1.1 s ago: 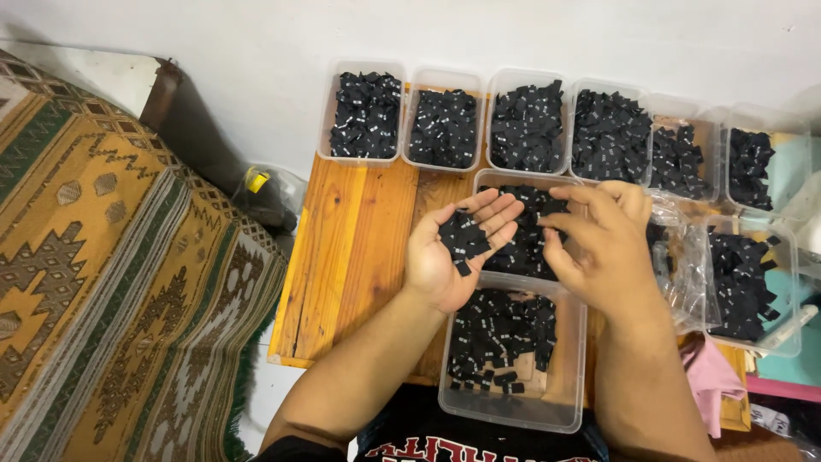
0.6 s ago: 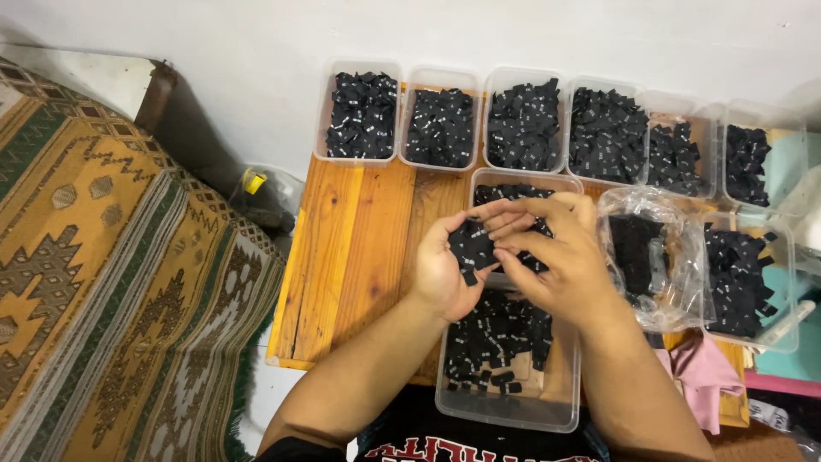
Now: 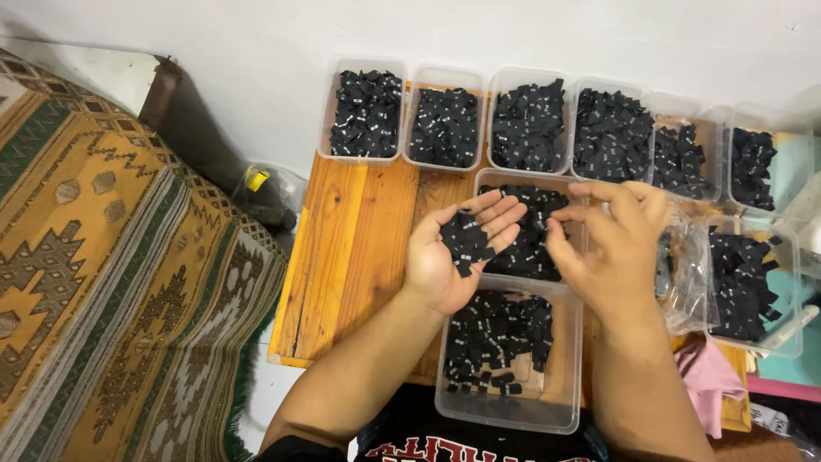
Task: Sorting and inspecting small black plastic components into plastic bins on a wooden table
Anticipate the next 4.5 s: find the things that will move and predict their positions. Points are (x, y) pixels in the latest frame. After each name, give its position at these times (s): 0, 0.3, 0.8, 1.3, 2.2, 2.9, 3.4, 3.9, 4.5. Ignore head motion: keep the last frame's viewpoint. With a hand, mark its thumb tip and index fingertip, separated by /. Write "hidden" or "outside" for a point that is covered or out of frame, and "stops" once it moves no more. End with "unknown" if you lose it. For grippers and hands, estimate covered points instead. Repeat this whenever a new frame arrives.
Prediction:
handful of small black components: (466, 241) (469, 243) (469, 241) (466, 240) (465, 240) (469, 241) (474, 241) (479, 249) (480, 249)
left hand: (455, 205)/(499, 192) (459, 208)/(501, 197) (460, 206)/(503, 194) (458, 205)/(501, 192) (456, 209)/(500, 192) (463, 210)/(509, 199) (466, 213)/(513, 207) (475, 215)/(522, 211) (475, 217)/(522, 214)
right hand: (556, 214)/(559, 217) (502, 256)/(499, 251) (511, 256)/(508, 244) (521, 249)/(521, 246) (479, 269)/(477, 268) (519, 235)/(524, 233) (579, 211)/(579, 217) (511, 248)/(502, 240) (535, 232)/(527, 232)

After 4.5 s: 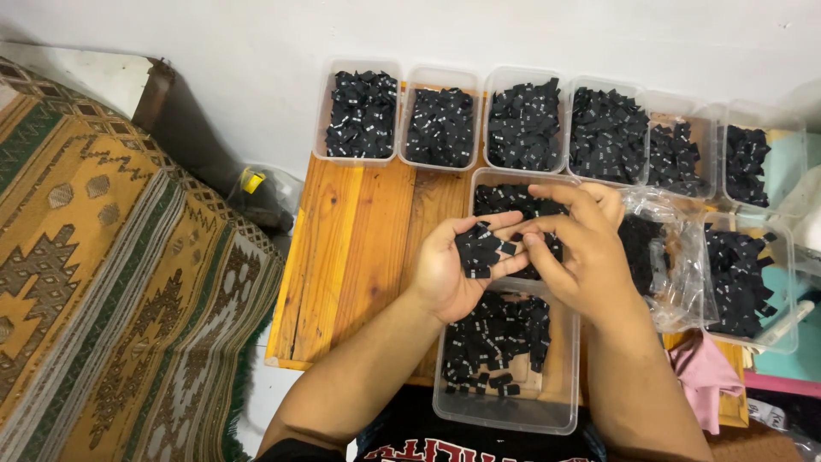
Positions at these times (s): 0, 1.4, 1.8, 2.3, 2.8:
left hand: (471, 218)/(519, 215) (467, 218)/(516, 210) (482, 225)/(527, 222) (491, 227)/(525, 232) (483, 223)/(533, 224)
right hand: (531, 233)/(524, 232) (560, 236)/(559, 239) (537, 234)/(528, 216) (525, 226)/(523, 224) (564, 204)/(566, 207)

